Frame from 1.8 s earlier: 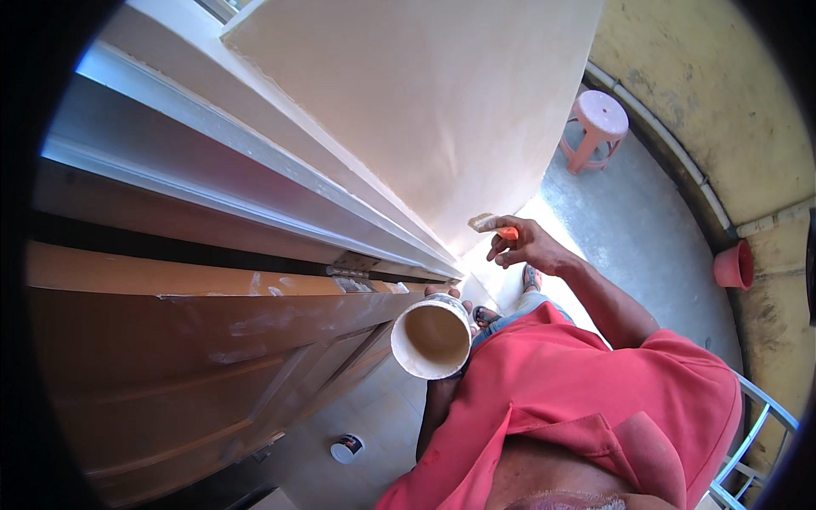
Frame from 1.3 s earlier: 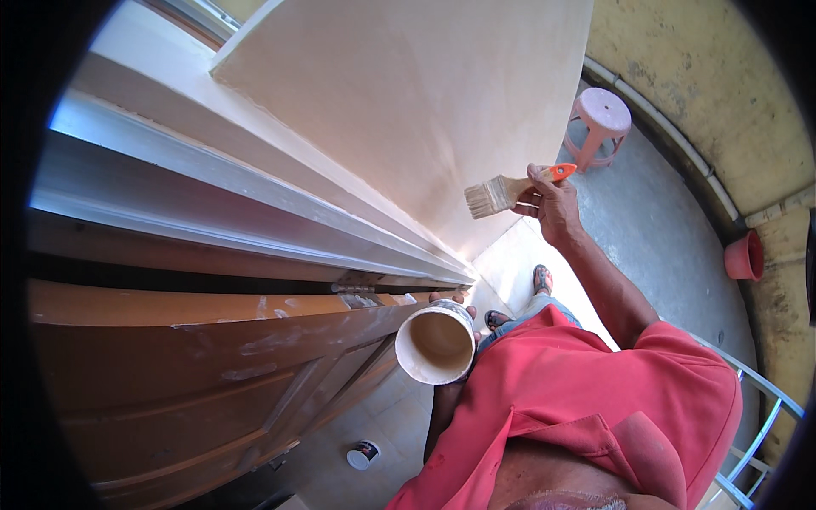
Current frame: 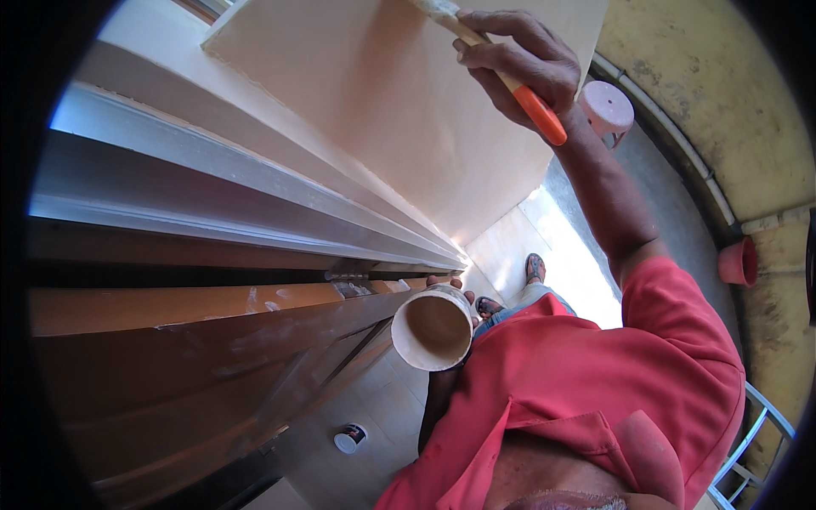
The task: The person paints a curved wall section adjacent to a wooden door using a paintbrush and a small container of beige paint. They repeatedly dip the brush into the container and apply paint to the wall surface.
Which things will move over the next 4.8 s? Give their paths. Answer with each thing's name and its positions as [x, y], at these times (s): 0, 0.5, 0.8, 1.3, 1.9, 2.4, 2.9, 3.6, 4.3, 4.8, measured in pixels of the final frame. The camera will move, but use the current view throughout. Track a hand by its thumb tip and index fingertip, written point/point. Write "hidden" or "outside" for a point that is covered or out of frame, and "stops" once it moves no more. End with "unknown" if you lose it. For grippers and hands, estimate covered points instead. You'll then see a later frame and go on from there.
paintbrush with orange-tipped wooden handle: [482, 48] [490, 218] [526, 242] [606, 216] [673, 185] [662, 239] [649, 242] [629, 255] [646, 231] [630, 245]
small white container of beige paint: [432, 329] [443, 332] [450, 342] [547, 292] [568, 265] [574, 258] [581, 269] [582, 271] [584, 267] [587, 263]
left hand: [415, 296]/[437, 276] [416, 313]/[439, 280] [437, 327]/[449, 295] [529, 294]/[551, 261] [540, 273]/[561, 244] [536, 270]/[552, 239] [535, 286]/[554, 253] [541, 288]/[551, 254] [539, 288]/[551, 254] [545, 278]/[555, 246]
right hand: [454, 55]/[460, 53] [496, 228]/[492, 225] [520, 233]/[524, 232] [608, 205]/[608, 207] [682, 180]/[678, 173] [663, 250]/[667, 237] [652, 242]/[650, 235] [626, 262]/[625, 250] [647, 225]/[643, 215] [626, 255]/[630, 239]

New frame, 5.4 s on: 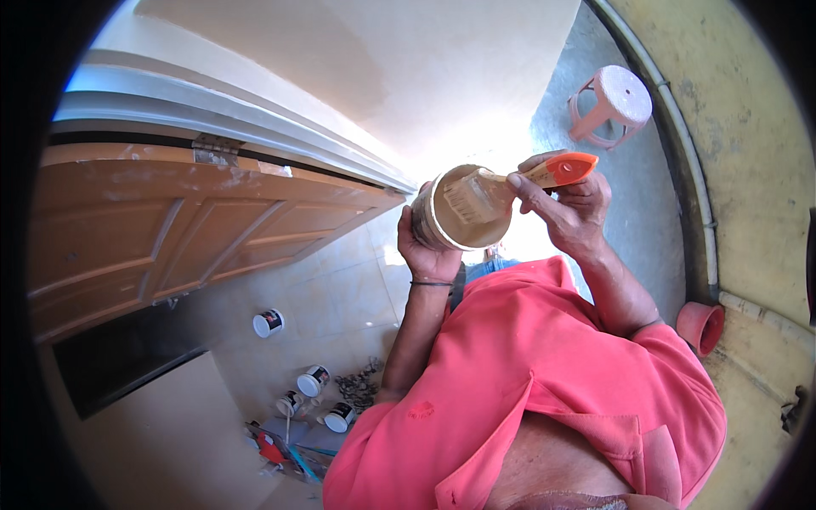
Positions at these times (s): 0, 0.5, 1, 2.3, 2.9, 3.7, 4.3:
paintbrush with orange-tipped wooden handle: [513, 186] [532, 190] [532, 166] outside outside hidden hidden
small white container of beige paint: [464, 208] [466, 207] [455, 192] [474, 133] [514, 139] [510, 153] [510, 161]
left hand: [399, 210]/[431, 181] [408, 207]/[438, 182] [414, 187]/[446, 165] [449, 142]/[476, 111] [488, 149]/[509, 116] [482, 163]/[498, 131] [486, 173]/[500, 137]
right hand: [512, 182]/[519, 171] [536, 186]/[537, 179] [585, 142]/[555, 152] outside outside unknown

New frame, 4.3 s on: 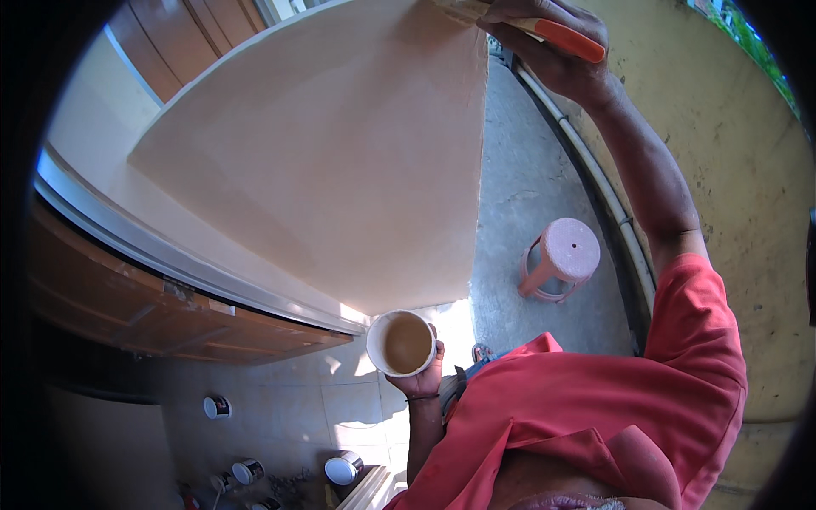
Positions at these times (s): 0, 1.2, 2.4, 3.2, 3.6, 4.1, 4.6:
paintbrush with orange-tipped wooden handle: [507, 18] [480, 193] [502, 155] [469, 253] [498, 186] [523, 246] [518, 290]
small white container of beige paint: [402, 344] [406, 347] [404, 360] [394, 372] [398, 355] [402, 355] [395, 326]
left hand: [376, 354]/[398, 321] [379, 357]/[403, 323] [380, 363]/[400, 332] [378, 366]/[399, 339] [381, 350]/[401, 325] [385, 350]/[407, 326] [386, 314]/[411, 297]
right hand: [486, 21]/[489, 14] [481, 202]/[479, 197] [494, 168]/[490, 161] [474, 259]/[468, 256] [495, 191]/[490, 188] [539, 227]/[526, 238] [542, 292]/[536, 292]

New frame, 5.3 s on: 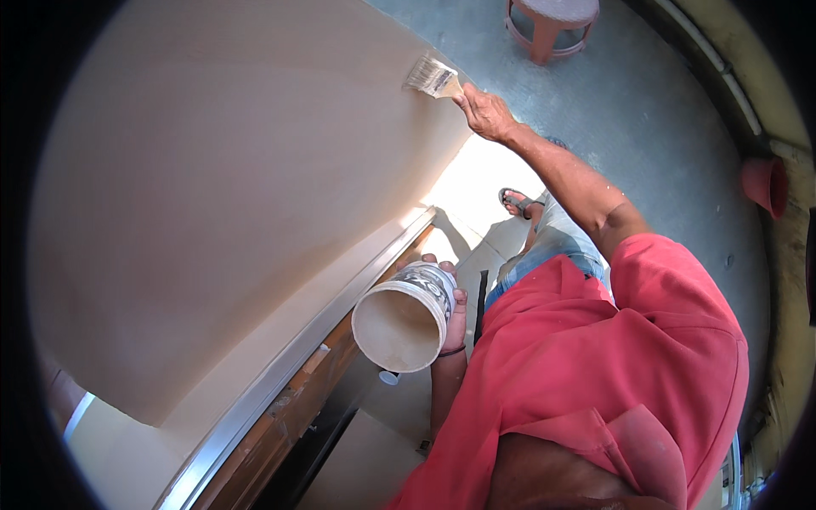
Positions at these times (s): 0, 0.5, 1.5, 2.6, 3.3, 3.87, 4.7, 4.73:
paintbrush with orange-tipped wooden handle: [454, 92] [471, 102] [404, 128] [452, 95] [309, 21] [419, 41] [530, 134] [537, 126]
small white container of beige paint: [403, 321] [397, 321] [393, 307] [405, 295] [417, 281] [418, 269] [429, 248] [432, 247]
left hand: [390, 298]/[395, 262] [386, 295]/[393, 260] [385, 280]/[396, 246] [389, 269]/[398, 235] [391, 268]/[402, 229] [389, 260]/[400, 226] [393, 256]/[409, 218] [394, 256]/[409, 218]
right hand: [452, 97]/[467, 100] [470, 107]/[483, 115] [421, 148]/[427, 141] [459, 105]/[468, 119] [346, 34]/[372, 75] [432, 49]/[439, 96] [529, 138]/[526, 105] [539, 124]/[534, 96]

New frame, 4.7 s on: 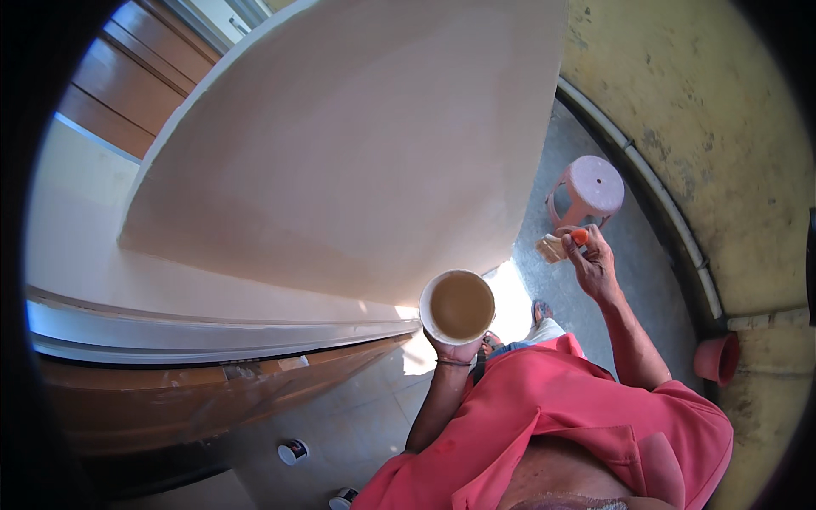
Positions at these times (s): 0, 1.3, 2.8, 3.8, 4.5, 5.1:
paintbrush with orange-tipped wooden handle: [564, 242] [596, 45] [471, 269] [420, 288] [375, 172] [233, 220]
small white container of beige paint: [458, 307] [451, 300] [449, 283] [406, 309] [390, 313] [377, 320]
left hand: [427, 301]/[451, 281] [425, 299]/[451, 267] [389, 283]/[415, 258] [354, 315]/[378, 289] [350, 316]/[374, 293] [341, 330]/[362, 304]
right hand: [567, 239]/[567, 228] [605, 60]/[612, 57] [466, 282]/[468, 265] [424, 286]/[435, 270] [392, 182]/[401, 162] [240, 221]/[231, 216]

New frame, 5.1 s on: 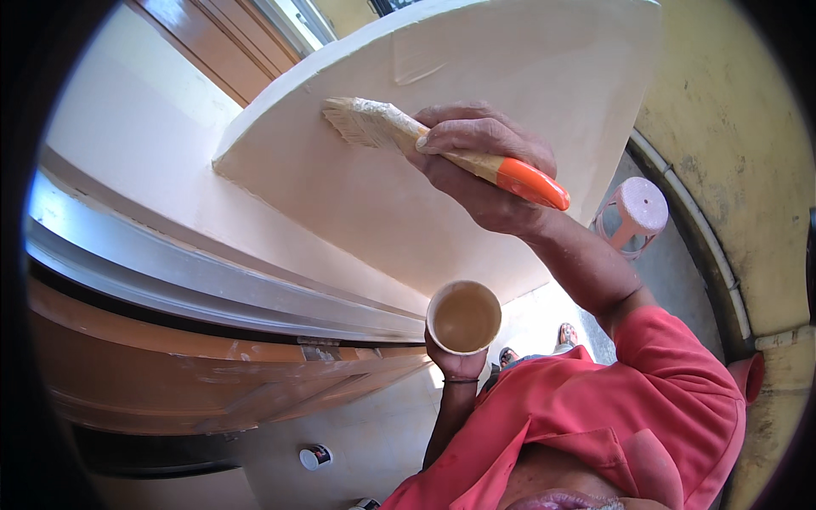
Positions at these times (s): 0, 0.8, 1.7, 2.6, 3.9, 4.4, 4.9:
paintbrush with orange-tipped wooden handle: [433, 144] [480, 133] [673, 83] [463, 104] [394, 167] [359, 225] [357, 236]
small white container of beige paint: [463, 317] [463, 323] [487, 312] [476, 321] [458, 341] [458, 338] [452, 342]
left hand: [423, 326]/[447, 300] [423, 321]/[450, 296] [460, 311]/[487, 283] [441, 326]/[472, 291] [416, 351]/[437, 319] [416, 349]/[434, 318] [414, 352]/[427, 323]
right hand: [433, 150]/[444, 135] [472, 143]/[480, 138] [656, 82]/[665, 80] [456, 136]/[461, 122] [387, 190]/[385, 188] [364, 226]/[355, 234] [377, 254]/[372, 252]

